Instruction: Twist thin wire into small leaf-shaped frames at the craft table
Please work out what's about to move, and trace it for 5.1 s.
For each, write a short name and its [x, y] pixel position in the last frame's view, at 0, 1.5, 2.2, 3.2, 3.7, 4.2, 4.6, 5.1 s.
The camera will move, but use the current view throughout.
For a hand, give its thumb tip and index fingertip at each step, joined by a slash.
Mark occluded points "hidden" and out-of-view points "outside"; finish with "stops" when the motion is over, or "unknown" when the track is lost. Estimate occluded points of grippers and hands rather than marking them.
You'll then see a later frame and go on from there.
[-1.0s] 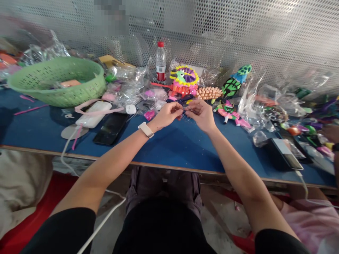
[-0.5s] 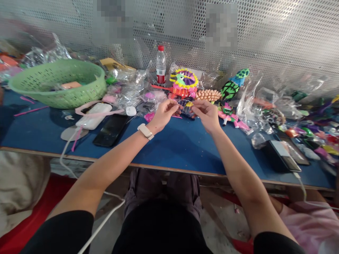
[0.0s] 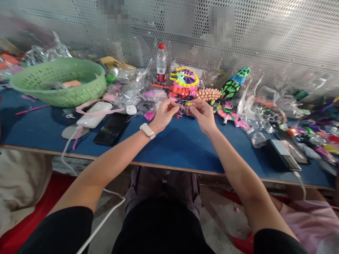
left hand: [179, 107]/[176, 109] [177, 110]/[179, 108] [175, 111]/[180, 112] [180, 111]/[182, 104] [176, 115]/[184, 105] stops

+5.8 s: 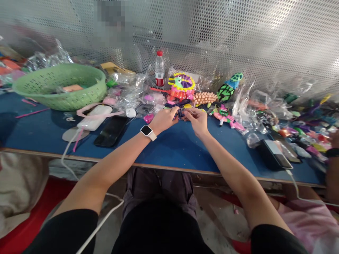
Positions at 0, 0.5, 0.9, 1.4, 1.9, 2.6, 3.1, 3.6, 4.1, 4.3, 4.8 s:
left hand: [174, 117]/[178, 109] [177, 120]/[181, 107] [180, 120]/[181, 118] [188, 115]/[179, 117] [187, 115]/[183, 115] [188, 113]/[182, 116] [187, 113]/[183, 115] [186, 113]/[182, 116] [183, 114]/[182, 116] stops
right hand: [183, 111]/[184, 111] [184, 109]/[184, 110] [184, 110]/[182, 109] [190, 106]/[186, 108] [183, 111]/[183, 111] [184, 112]/[183, 112] [185, 111]/[182, 110] [183, 112]/[180, 111] [183, 113]/[181, 113] stops

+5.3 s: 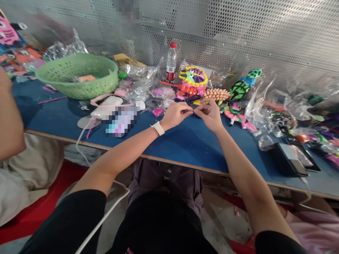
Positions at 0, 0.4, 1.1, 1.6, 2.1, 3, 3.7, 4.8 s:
thin wire leaf-shaped frame: [192, 113] [191, 116] [190, 117] [190, 117] [188, 118] [188, 117] [189, 115] [189, 118]
right hand: [191, 111]/[200, 104] [192, 111]/[198, 103] [192, 112]/[196, 106] [192, 110]/[197, 106] [190, 111]/[196, 107] [192, 111]/[190, 108] [192, 107]/[192, 106] [191, 109]/[195, 101]

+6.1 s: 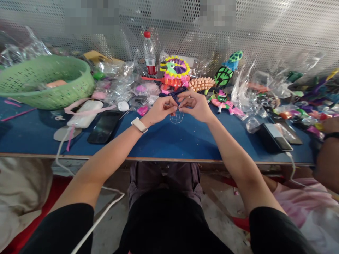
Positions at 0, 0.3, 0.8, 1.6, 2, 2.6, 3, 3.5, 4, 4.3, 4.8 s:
left hand: [183, 108]/[175, 109] [183, 107]/[176, 109] [179, 102]/[175, 97] [180, 103]/[176, 100] [181, 104]/[176, 101] [181, 105]/[174, 96] [180, 106]/[178, 99] [180, 102]/[174, 97] [180, 103]/[175, 96] [179, 103]/[174, 99] [175, 105]/[176, 101]
right hand: [176, 112]/[176, 98] [175, 109]/[174, 102] [178, 103]/[178, 97] [175, 105]/[177, 100] [175, 107]/[175, 99] [173, 104]/[177, 102] [175, 99]/[177, 101] [178, 103]/[176, 103] stops

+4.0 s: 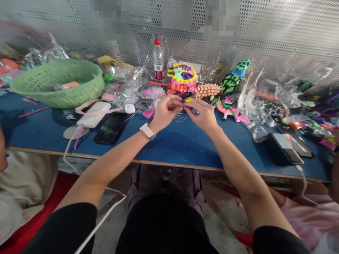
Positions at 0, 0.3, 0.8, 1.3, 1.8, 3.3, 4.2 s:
left hand: [186, 108]/[181, 101] [185, 108]/[180, 104] [180, 109]/[182, 106] [182, 109]/[183, 110] stops

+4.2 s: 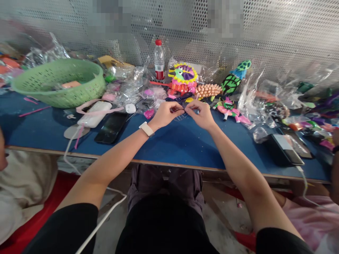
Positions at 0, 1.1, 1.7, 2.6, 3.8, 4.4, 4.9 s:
thin wire leaf-shaped frame: [181, 117] [185, 105] [186, 105] [182, 106] [183, 108] [187, 110] [185, 112]
left hand: [184, 111]/[183, 112] [179, 107]/[180, 104] [184, 109]/[181, 106] [184, 106]/[180, 103] [182, 106]/[183, 106] stops
right hand: [184, 108]/[185, 111] [192, 98]/[192, 102] [191, 95]/[193, 103] [180, 107]/[183, 109] [182, 104]/[180, 110] [186, 105]/[186, 105] [187, 106]/[184, 109]

